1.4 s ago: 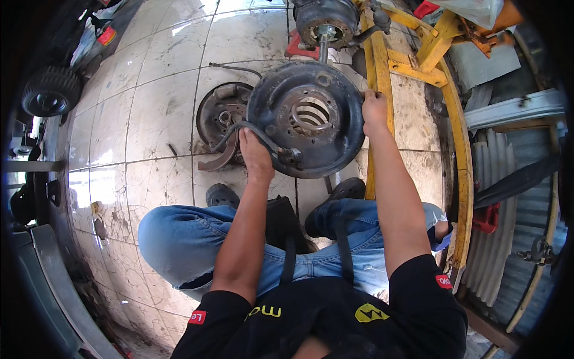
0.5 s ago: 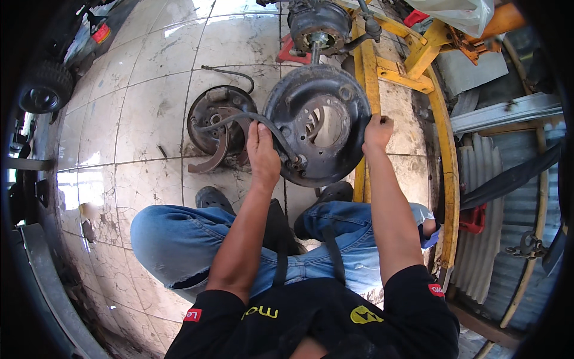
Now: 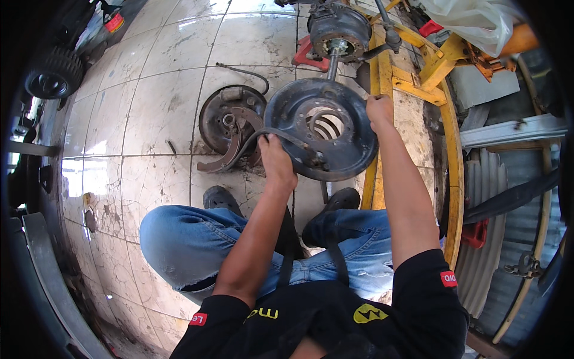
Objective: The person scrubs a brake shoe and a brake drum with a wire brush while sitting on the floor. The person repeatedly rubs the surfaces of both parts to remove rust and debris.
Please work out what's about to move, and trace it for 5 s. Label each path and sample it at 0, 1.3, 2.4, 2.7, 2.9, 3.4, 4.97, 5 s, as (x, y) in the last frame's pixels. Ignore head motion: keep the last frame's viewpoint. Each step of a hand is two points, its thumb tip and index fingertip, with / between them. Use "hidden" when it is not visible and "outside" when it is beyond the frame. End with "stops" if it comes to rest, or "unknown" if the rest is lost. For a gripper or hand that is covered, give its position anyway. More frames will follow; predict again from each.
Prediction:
brown piece of sandpaper: hidden (387, 104) (309, 113) (307, 115) (313, 108) (318, 100) (315, 87) (299, 100)
left hand: (269, 133)/(273, 127) (277, 132)/(273, 125) (259, 127)/(282, 115) (256, 126)/(280, 113) (254, 124)/(280, 112) (254, 126)/(278, 115) (258, 133)/(276, 126) (258, 134)/(276, 127)
right hand: (372, 94)/(376, 98) (383, 99)/(387, 102) (303, 134)/(304, 106) (305, 136)/(307, 104) (303, 130)/(309, 98) (305, 129)/(308, 101) (301, 138)/(300, 108) (300, 144)/(297, 114)

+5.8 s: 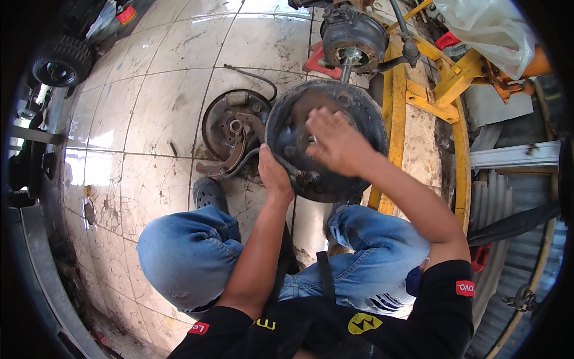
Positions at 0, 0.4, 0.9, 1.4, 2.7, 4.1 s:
brown piece of sandpaper: (316, 109) (311, 104) (335, 105) (316, 124) (333, 108) (330, 107)
right hand: (310, 153)/(311, 121) (310, 145)/(313, 112) (319, 125)/(323, 106) (308, 158)/(306, 127) (312, 142)/(318, 108) (314, 140)/(315, 109)

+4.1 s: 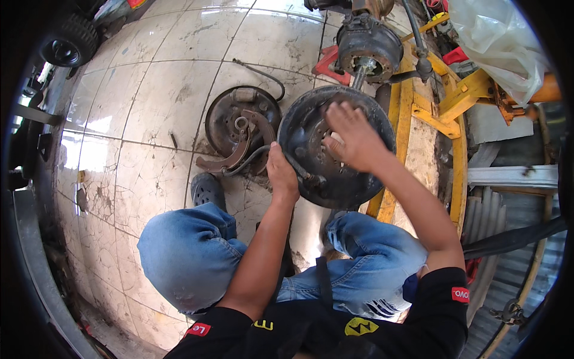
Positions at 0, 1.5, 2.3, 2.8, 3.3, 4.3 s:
brown piece of sandpaper: (339, 114) (314, 127) (314, 131) (324, 125) (315, 132) (318, 133)
right hand: (321, 146)/(323, 114) (314, 149)/(316, 121) (323, 155)/(321, 126) (321, 154)/(330, 121) (315, 158)/(319, 129) (315, 151)/(314, 135)

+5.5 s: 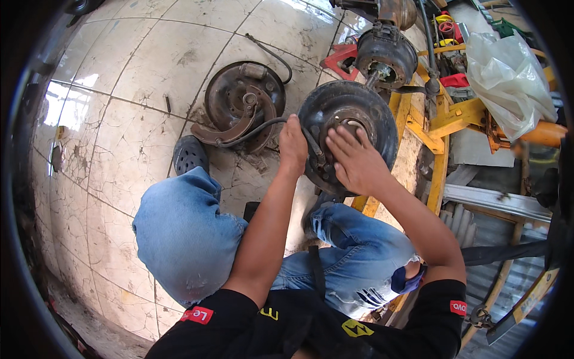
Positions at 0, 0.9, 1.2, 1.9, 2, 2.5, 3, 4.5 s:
round black brake backing plate with hose: (347, 137) (346, 137) (346, 136) (347, 138) (346, 138) (347, 138) (344, 138) (344, 149)
brown piece of sandpaper: (345, 144) (340, 118) (338, 127) (339, 118) (337, 128) (351, 115) (360, 123) (363, 140)
left hand: (290, 115)/(306, 117) (288, 117)/(306, 119) (289, 117)/(306, 118) (290, 118)/(307, 120) (289, 119)/(305, 120) (288, 117)/(305, 119) (286, 116)/(307, 117) (296, 103)/(315, 114)
right hand: (337, 162)/(332, 135) (337, 147)/(332, 123) (341, 161)/(333, 135) (328, 140)/(330, 118) (329, 146)/(329, 127) (336, 135)/(336, 119) (372, 133)/(377, 117) (383, 166)/(377, 164)

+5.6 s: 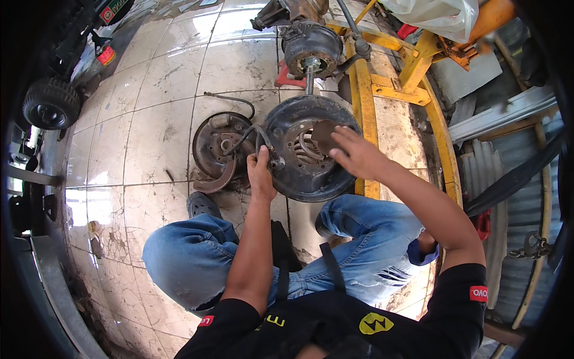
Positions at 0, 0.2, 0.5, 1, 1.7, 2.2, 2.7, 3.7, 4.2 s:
brown piece of sandpaper: (328, 136) (330, 125) (325, 121) (320, 117) (313, 117) (323, 110) stops
left hand: (264, 147)/(268, 150) (265, 142)/(272, 144) stops
right hand: (336, 153)/(341, 126) (317, 148)/(332, 124) (303, 145)/(322, 121) (296, 147)/(318, 120) (308, 146)/(306, 127) (311, 138)/(312, 120) (308, 139)/(309, 120) stops

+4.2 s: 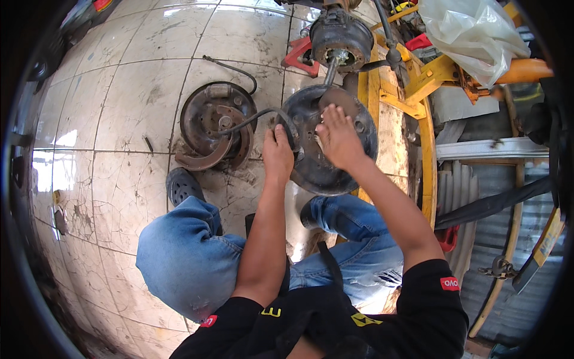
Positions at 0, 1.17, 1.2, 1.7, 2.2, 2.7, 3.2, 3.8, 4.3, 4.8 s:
brown piece of sandpaper: (337, 103) (340, 102) (336, 107) (337, 110) (339, 111) (332, 115) (321, 136) (324, 133) (327, 124) (334, 122)
right hand: (316, 132)/(320, 115) (314, 136)/(321, 117) (315, 135)/(323, 116) (317, 138)/(325, 116) (324, 138)/(331, 118) (313, 128)/(321, 111) (311, 157)/(311, 133) (318, 142)/(320, 118) (313, 134)/(325, 112) (320, 135)/(331, 113)

